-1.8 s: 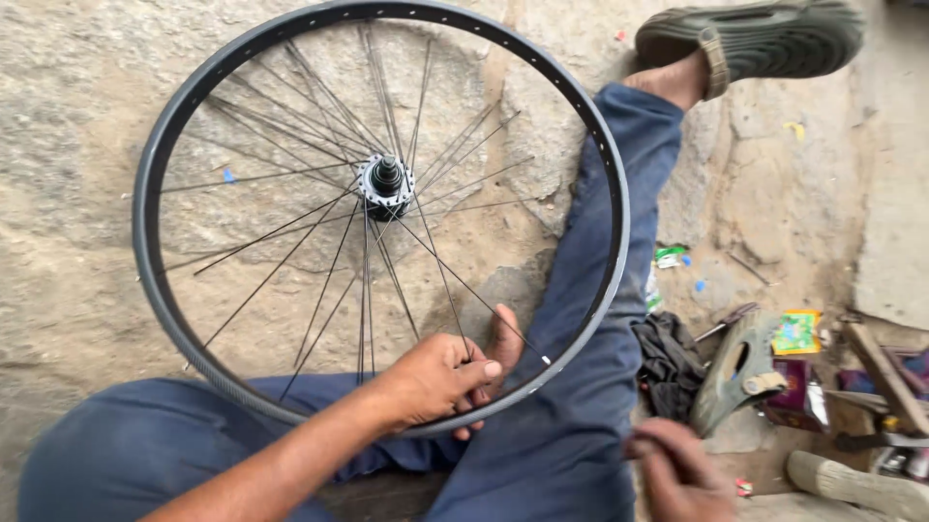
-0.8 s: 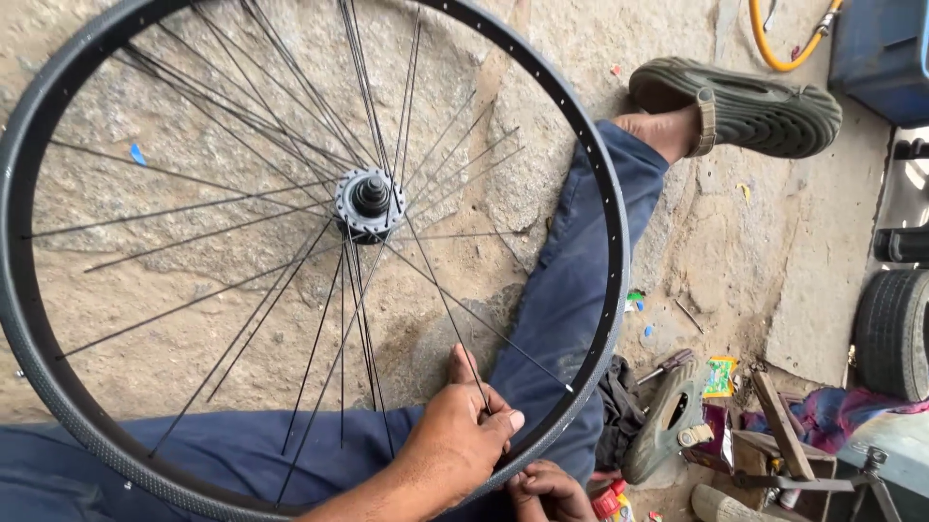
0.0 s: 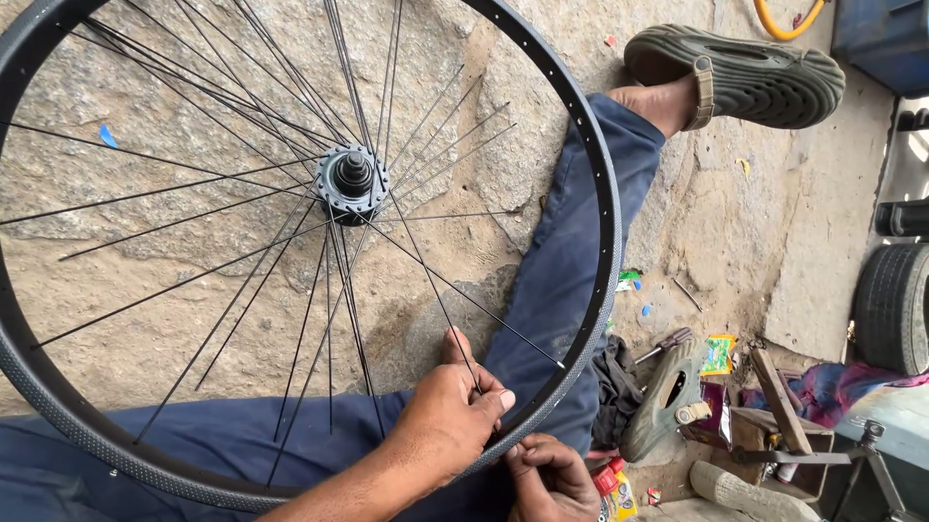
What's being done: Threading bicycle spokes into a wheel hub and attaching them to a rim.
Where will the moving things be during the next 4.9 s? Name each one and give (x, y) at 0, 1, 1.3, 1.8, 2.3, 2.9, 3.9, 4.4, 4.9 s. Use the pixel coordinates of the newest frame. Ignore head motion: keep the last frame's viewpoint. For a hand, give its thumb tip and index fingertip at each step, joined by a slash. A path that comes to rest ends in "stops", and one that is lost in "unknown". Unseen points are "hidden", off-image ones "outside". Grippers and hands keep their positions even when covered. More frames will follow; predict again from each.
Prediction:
black spoked bicycle wheel: (327, 210) (319, 209) (319, 213) (318, 204) (315, 212) (373, 213) (365, 198) (374, 203) (358, 213)
left hand: (510, 395)/(502, 411) (488, 381)/(482, 386) (490, 387)/(488, 391) (487, 401)/(483, 409) (508, 435)/(489, 428) (529, 432)/(505, 419) (512, 429)/(492, 411) (524, 421)/(501, 390) (446, 458)/(455, 422)
right hand: (511, 452)/(526, 461) (509, 464)/(528, 467) (515, 459)/(542, 460) (503, 446)/(523, 427) (492, 437)/(500, 422) (497, 439)/(503, 423) (496, 431)/(499, 416) (495, 430)/(500, 415) (544, 436)/(545, 394)

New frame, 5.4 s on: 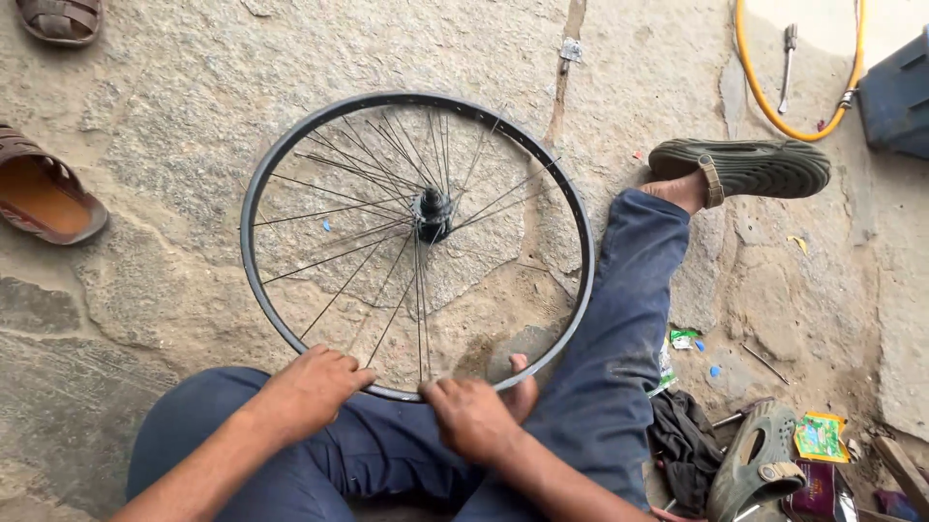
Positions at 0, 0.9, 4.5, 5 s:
black spoked bicycle wheel: (421, 239) (399, 225) (417, 229) (418, 218)
left hand: (337, 389)/(367, 374) (427, 261)/(432, 254) (472, 295)/(480, 303) (478, 296)/(487, 302)
right hand: (440, 411)/(426, 390) (475, 245)/(481, 242) (559, 337)/(561, 319) unknown

